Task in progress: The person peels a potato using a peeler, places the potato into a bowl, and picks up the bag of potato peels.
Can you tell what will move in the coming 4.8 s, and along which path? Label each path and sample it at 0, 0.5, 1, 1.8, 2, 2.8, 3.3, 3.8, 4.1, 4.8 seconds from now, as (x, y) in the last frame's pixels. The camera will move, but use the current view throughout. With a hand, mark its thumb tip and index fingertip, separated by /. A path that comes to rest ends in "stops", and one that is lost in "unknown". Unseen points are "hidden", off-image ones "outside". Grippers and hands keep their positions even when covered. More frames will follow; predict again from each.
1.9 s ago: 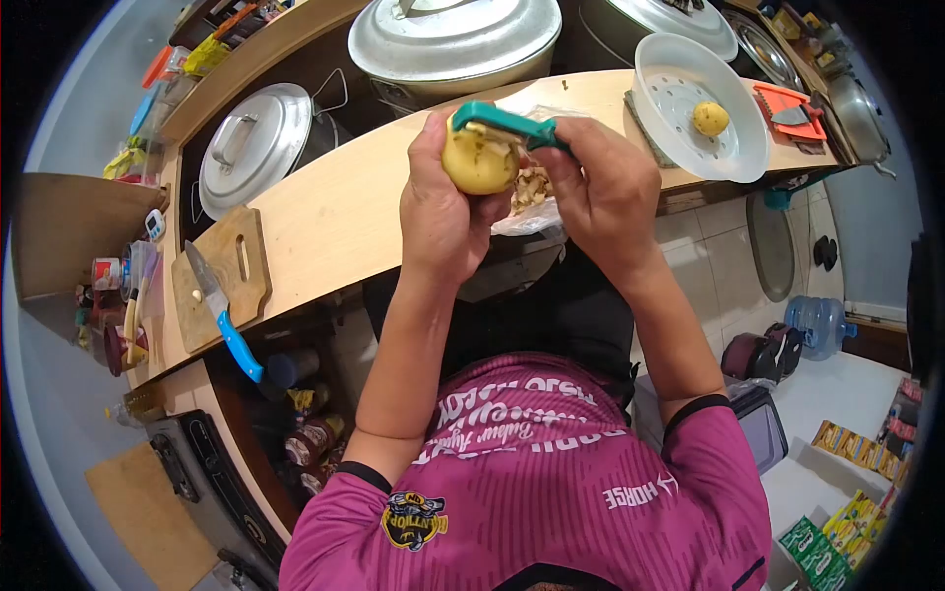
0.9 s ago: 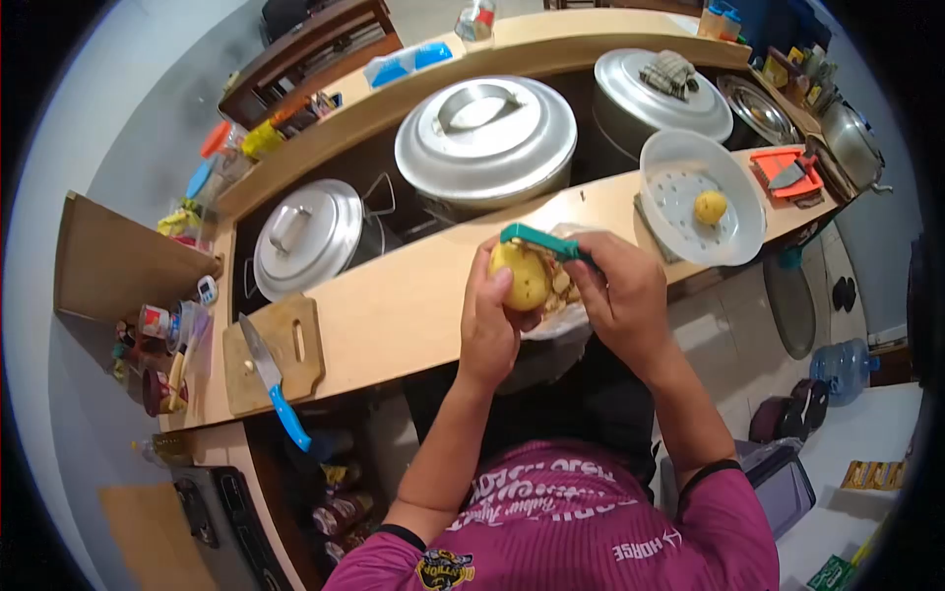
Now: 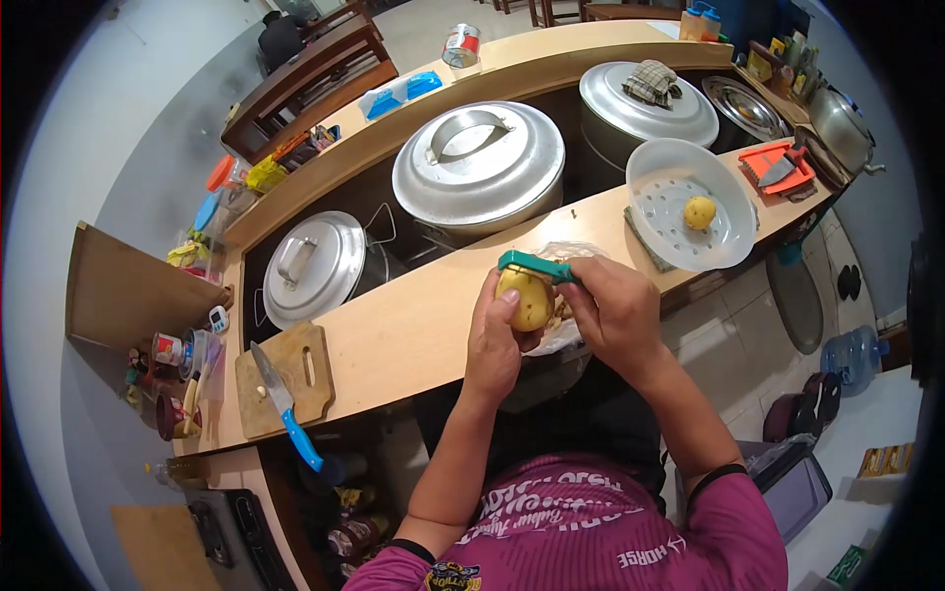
green vegetable peeler: (536, 266) (545, 257) (553, 248) (533, 273) (531, 278) (562, 256) (569, 270) (575, 272) (589, 260) (578, 256)
left hand: (506, 287)/(526, 261) (511, 282)/(533, 261) (520, 291)/(539, 270) (504, 297)/(520, 263) (506, 301)/(518, 265) (487, 294)/(509, 259) (492, 283)/(514, 255) (511, 278)/(529, 256) (502, 272)/(530, 254) (495, 268)/(529, 253)

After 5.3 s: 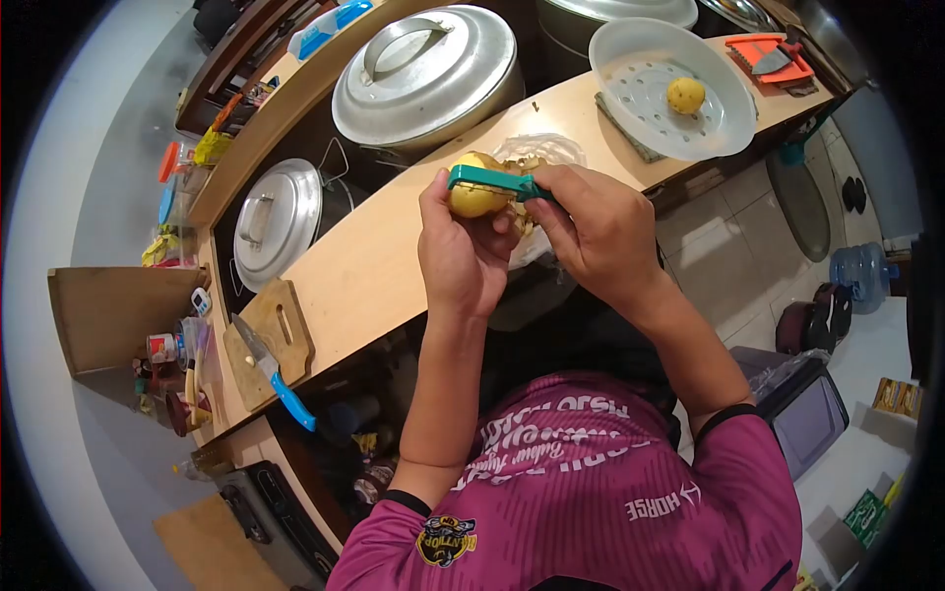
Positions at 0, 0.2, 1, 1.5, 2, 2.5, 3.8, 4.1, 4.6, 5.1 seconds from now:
partly peeled potato: (477, 188) (479, 187) (484, 193) (480, 197) (451, 209) (454, 201) (456, 154) (457, 162) (455, 152) (470, 154)
green vegetable peeler: (498, 180) (498, 182) (500, 178) (515, 148) (532, 176) (542, 186) (527, 139) (510, 146) (537, 141) (481, 130)
left hand: (436, 175)/(481, 171) (437, 174)/(486, 170) (445, 181)/(489, 176) (440, 182)/(494, 176) (418, 192)/(463, 185) (446, 189)/(451, 170) (439, 125)/(470, 149) (441, 136)/(475, 158) (445, 122)/(476, 145) (456, 119)/(482, 145)
right hand: (537, 200)/(540, 178) (536, 203)/(538, 180) (537, 199)/(542, 180) (547, 177)/(549, 158) (571, 188)/(573, 171) (575, 184)/(571, 163) (552, 175)/(557, 174) (537, 166)/(545, 157) (538, 171)/(553, 164) (493, 154)/(511, 151)

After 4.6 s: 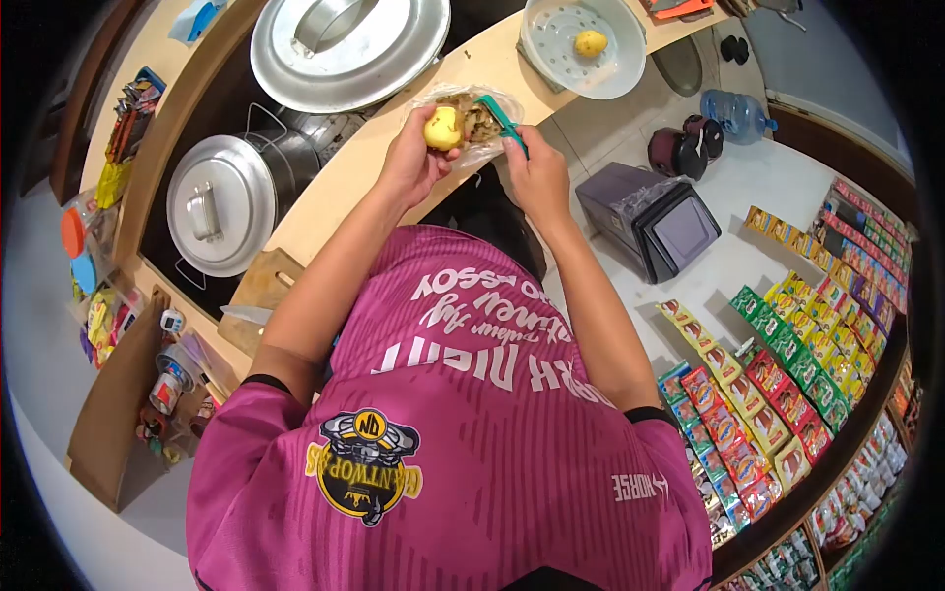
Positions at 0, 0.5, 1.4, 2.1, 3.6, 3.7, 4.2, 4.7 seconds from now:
partly peeled potato: (443, 129) (458, 132) (453, 130) (453, 129) (461, 134) (460, 133) (456, 128) (452, 127)
green vegetable peeler: (502, 118) (476, 125) (487, 102) (479, 121) (480, 123) (479, 120) (490, 113) (498, 113)
left hand: (430, 105)/(455, 120) (441, 104)/(464, 123) (436, 109)/(459, 124) (434, 102)/(460, 126) (448, 106)/(474, 129) (447, 108)/(473, 129) (444, 106)/(470, 125) (438, 104)/(463, 119)
right hand: (508, 142)/(514, 133) (491, 146)/(499, 140) (498, 119)/(507, 115) (489, 142)/(499, 135) (492, 143)/(502, 139) (491, 141)/(501, 137) (504, 128)/(511, 121) (509, 127)/(516, 123)

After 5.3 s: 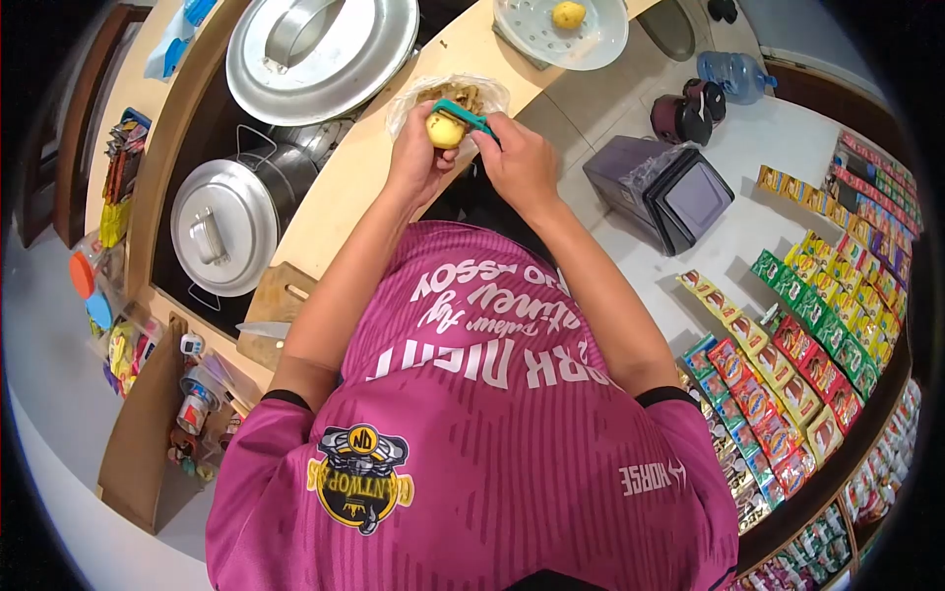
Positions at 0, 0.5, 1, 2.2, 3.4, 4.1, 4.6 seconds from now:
green vegetable peeler: (464, 115) (462, 102) (493, 90) (466, 119) (488, 93) (475, 101) (483, 97)
left hand: (426, 101)/(452, 116) (419, 102)/(446, 105) (414, 100)/(450, 105) (433, 104)/(452, 114) (426, 113)/(445, 100) (454, 108)/(437, 103) (431, 108)/(443, 91)
right hand: (475, 133)/(493, 131) (472, 123)/(488, 122) (503, 106)/(510, 98) (482, 139)/(495, 135) (494, 117)/(502, 103) (485, 121)/(500, 110) (484, 111)/(510, 115)

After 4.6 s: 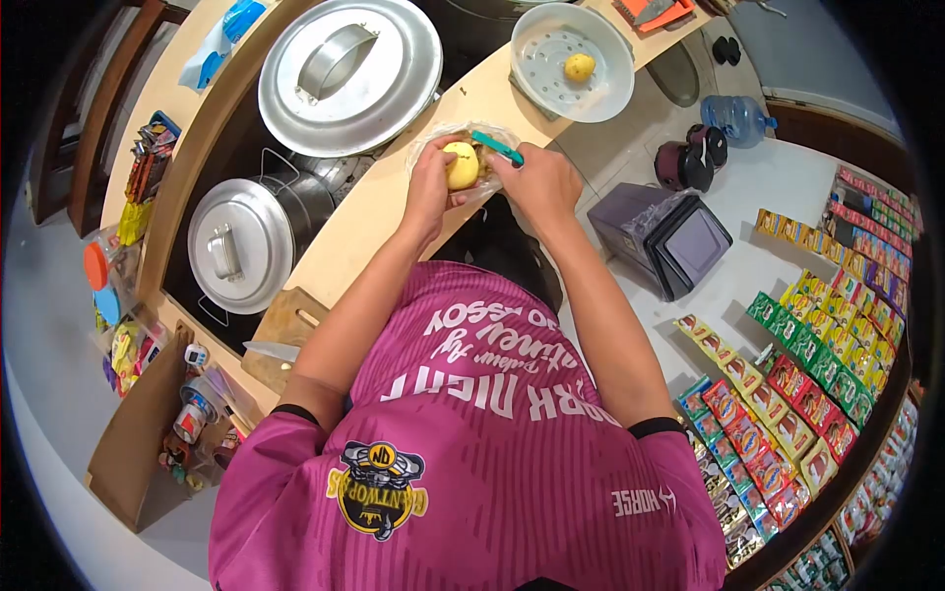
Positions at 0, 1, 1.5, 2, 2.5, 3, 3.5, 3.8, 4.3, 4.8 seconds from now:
green vegetable peeler: (498, 146) (499, 144) (497, 138) (507, 137) (497, 137) (494, 162) (488, 157) (488, 148) (505, 145) (483, 172)
left hand: (450, 154)/(461, 138) (474, 152)/(481, 158) (451, 137)/(477, 156) (448, 138)/(473, 149) (451, 135)/(480, 154) (460, 136)/(487, 158) (458, 132)/(488, 150) (458, 139)/(489, 153) (460, 135)/(490, 154) (452, 135)/(483, 152)
right hand: (498, 160)/(521, 165) (492, 164)/(523, 165) (481, 160)/(492, 164) (505, 161)/(512, 155) (508, 162)/(515, 157) (509, 184)/(516, 175) (500, 180)/(511, 179) (503, 172)/(517, 173) (516, 170)/(527, 169) (506, 187)/(513, 180)

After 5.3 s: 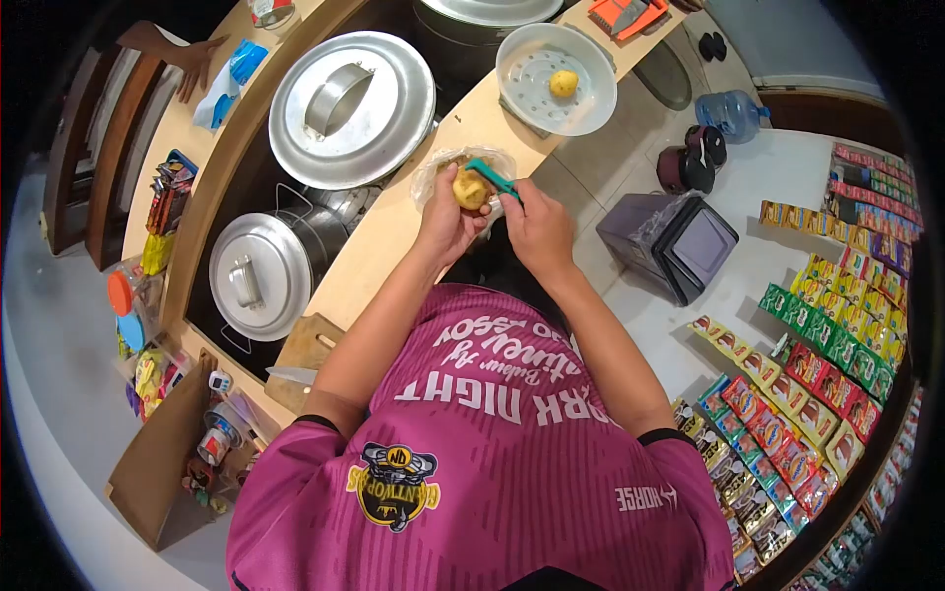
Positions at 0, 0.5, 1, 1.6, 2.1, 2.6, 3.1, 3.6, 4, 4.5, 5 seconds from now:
partly peeled potato: (471, 189) (467, 189) (472, 187) (468, 192) (468, 191) (465, 191) (464, 194) (457, 195) (452, 191) (466, 200) (462, 191)
right hand: (508, 195)/(517, 192) (498, 197)/(508, 196) (503, 186)/(516, 184) (497, 195)/(511, 195) (495, 198)/(510, 196) (495, 190)/(508, 190) (498, 189)/(510, 188) (511, 176)/(519, 175) (505, 177)/(504, 161) (501, 183)/(504, 174) (508, 186)/(510, 177)

